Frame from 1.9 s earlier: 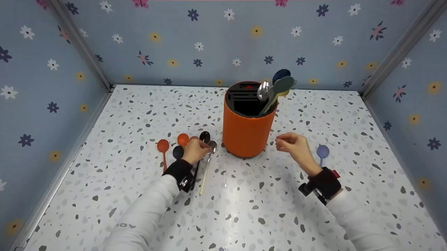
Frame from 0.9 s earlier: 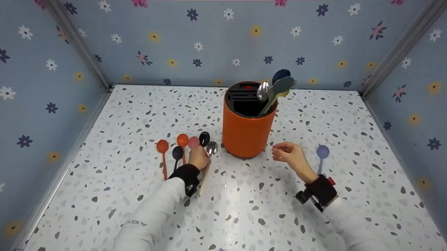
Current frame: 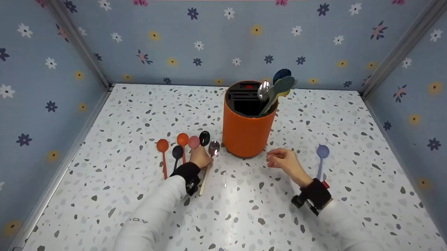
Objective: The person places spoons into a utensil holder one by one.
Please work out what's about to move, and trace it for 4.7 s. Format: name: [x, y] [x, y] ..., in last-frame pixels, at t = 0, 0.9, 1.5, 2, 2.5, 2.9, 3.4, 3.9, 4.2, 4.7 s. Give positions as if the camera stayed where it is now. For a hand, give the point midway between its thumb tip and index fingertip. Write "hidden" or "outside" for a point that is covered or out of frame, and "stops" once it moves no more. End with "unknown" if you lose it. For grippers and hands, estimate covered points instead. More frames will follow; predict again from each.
metal spoon with cream handle: [208, 167] [215, 167] [225, 169] [230, 171] [232, 166] [234, 156] [238, 137] [241, 115] [243, 104] [243, 87]
left hand: [205, 156] [210, 158] [220, 158] [223, 159] [224, 155] [227, 145] [231, 124] [235, 101] [236, 89] [237, 75]
right hand: [263, 152] [256, 157] [240, 168] [230, 176] [230, 175] [232, 168] [235, 150] [237, 128] [238, 117] [239, 101]

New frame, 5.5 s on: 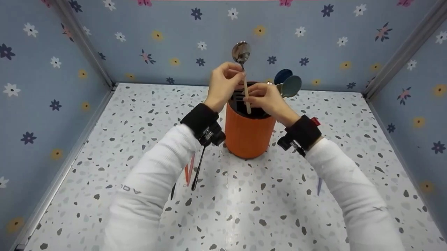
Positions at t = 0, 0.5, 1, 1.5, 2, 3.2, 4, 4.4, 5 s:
metal spoon with cream handle: [245, 80] [244, 89] [242, 100] stops
glossy black spoon: [201, 159] [201, 159] [201, 159] [201, 159] [201, 159] [202, 159] [208, 161] [215, 161] [220, 154]
left hand: [239, 69] [237, 79] [221, 90] [211, 103] [206, 122] [198, 144] [203, 150] [209, 149] [213, 142]
right hand: [239, 93] [237, 97] [248, 106] [247, 118] [247, 133] [227, 160] [217, 169] stops

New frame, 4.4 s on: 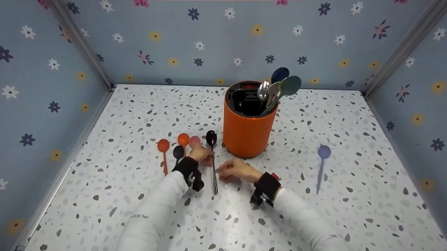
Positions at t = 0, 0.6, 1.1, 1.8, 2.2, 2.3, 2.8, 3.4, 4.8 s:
glossy black spoon: [213, 161] [217, 153] [220, 150] [220, 139] [222, 129] [222, 126] [227, 108] [230, 84] hidden
left hand: [208, 149] [211, 142] [214, 137] [214, 125] [216, 115] [217, 112] [222, 94] [224, 71] [216, 87]
right hand: [215, 170] [215, 168] [218, 165] [218, 156] [220, 148] [221, 146] [226, 130] [230, 108] [249, 106]

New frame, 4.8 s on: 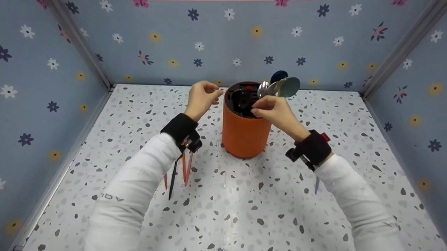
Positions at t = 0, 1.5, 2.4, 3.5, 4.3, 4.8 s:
pink plastic spoon: [191, 162] [191, 162] [192, 160] [198, 162] [213, 163] [220, 161]
left hand: [216, 87] [188, 138] [188, 146] [192, 149] [207, 148] [213, 148]
right hand: [248, 106] [229, 149] [229, 161] [219, 167] stops

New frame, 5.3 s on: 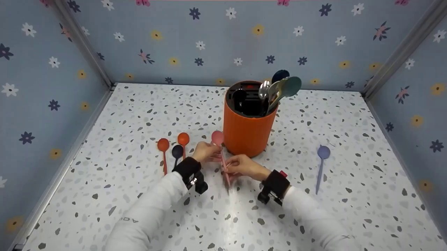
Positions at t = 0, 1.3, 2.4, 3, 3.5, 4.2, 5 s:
pink plastic spoon: [223, 159] [229, 143] [234, 116] [236, 94] [236, 82] [232, 87] [233, 104]
left hand: [217, 146] [222, 128] [227, 100] [231, 78] [232, 66] [227, 75] [201, 107]
right hand: [220, 166] [226, 152] [230, 127] [231, 106] [231, 93] [233, 93] [231, 122]

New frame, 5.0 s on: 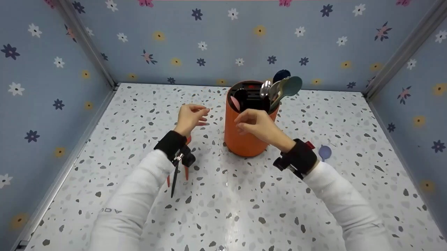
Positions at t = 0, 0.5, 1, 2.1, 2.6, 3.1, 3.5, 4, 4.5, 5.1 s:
matte dark gray spoon: [175, 174] [175, 174] [175, 174] [178, 167] [179, 167] [184, 166] [195, 164] [210, 164] [223, 166] [229, 166]
left hand: [203, 106] [194, 121] [182, 136] [174, 156] [175, 159] [178, 159] [187, 156] [203, 156] [216, 158] [221, 157]
right hand: [233, 121] [240, 134] [246, 142] [252, 153] [253, 155] [254, 157] [250, 159] [242, 166] [231, 174] [228, 177]

